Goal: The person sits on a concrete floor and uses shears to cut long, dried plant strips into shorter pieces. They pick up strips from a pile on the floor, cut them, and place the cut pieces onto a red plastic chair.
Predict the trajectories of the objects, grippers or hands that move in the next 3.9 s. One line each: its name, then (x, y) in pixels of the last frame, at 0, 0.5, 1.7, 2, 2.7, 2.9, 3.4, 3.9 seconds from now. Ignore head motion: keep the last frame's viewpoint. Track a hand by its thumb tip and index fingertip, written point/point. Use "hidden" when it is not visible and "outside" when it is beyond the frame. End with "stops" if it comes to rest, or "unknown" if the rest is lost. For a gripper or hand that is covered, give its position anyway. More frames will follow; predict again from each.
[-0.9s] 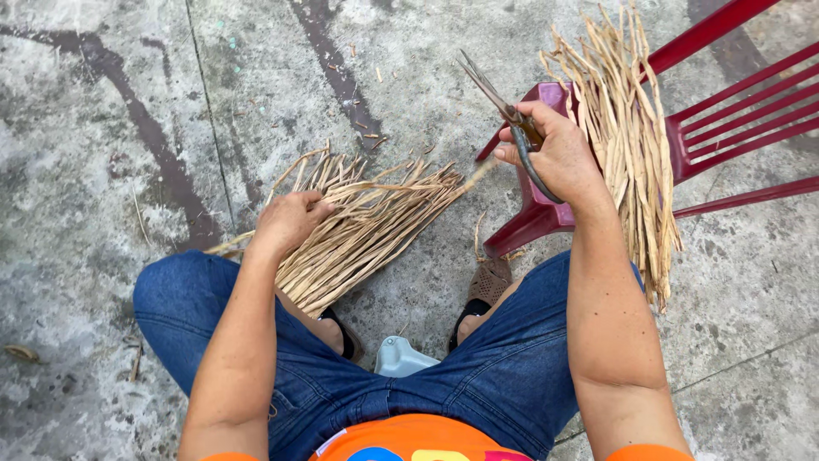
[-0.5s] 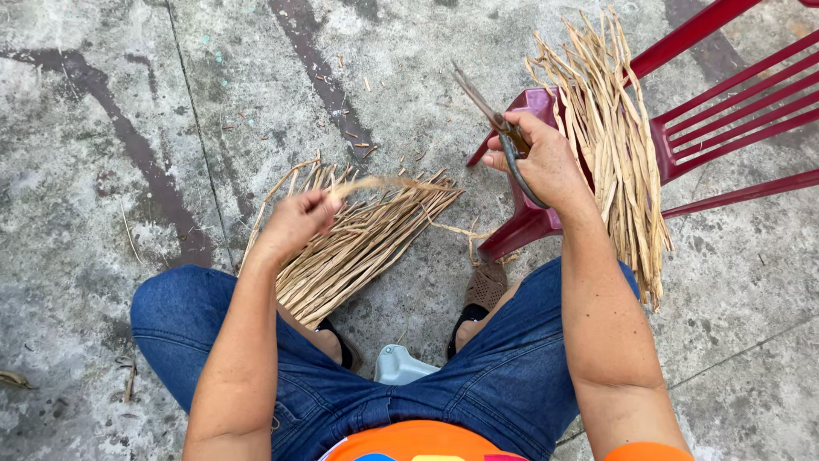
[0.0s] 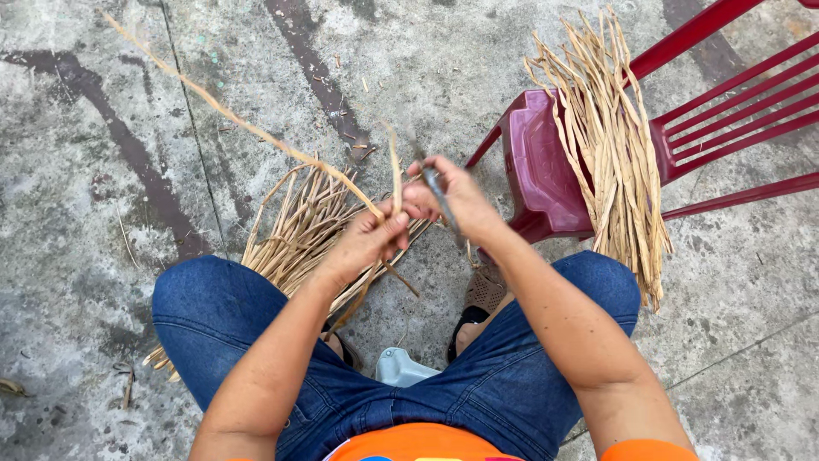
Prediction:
dark metal shears: (433, 183) (417, 169) (406, 206) (397, 197) (473, 165) (489, 152) (484, 155) (485, 147)
pair of long dried plant strips: (369, 202) (405, 164) (376, 160) (367, 154) (345, 153) (370, 167) (370, 174) (384, 189)
left hand: (406, 214)/(419, 218) (424, 257)/(437, 240) (399, 200)/(398, 173) (382, 190)/(395, 187) (339, 178)/(356, 172) (359, 190)/(373, 185) (355, 200)/(368, 192) (357, 218)/(370, 211)
right hand: (405, 192)/(410, 174) (400, 200)/(403, 173) (395, 224)/(395, 195) (389, 224)/(389, 185) (454, 197)/(464, 154) (465, 176)/(474, 144) (462, 185)/(470, 165) (468, 177)/(473, 149)

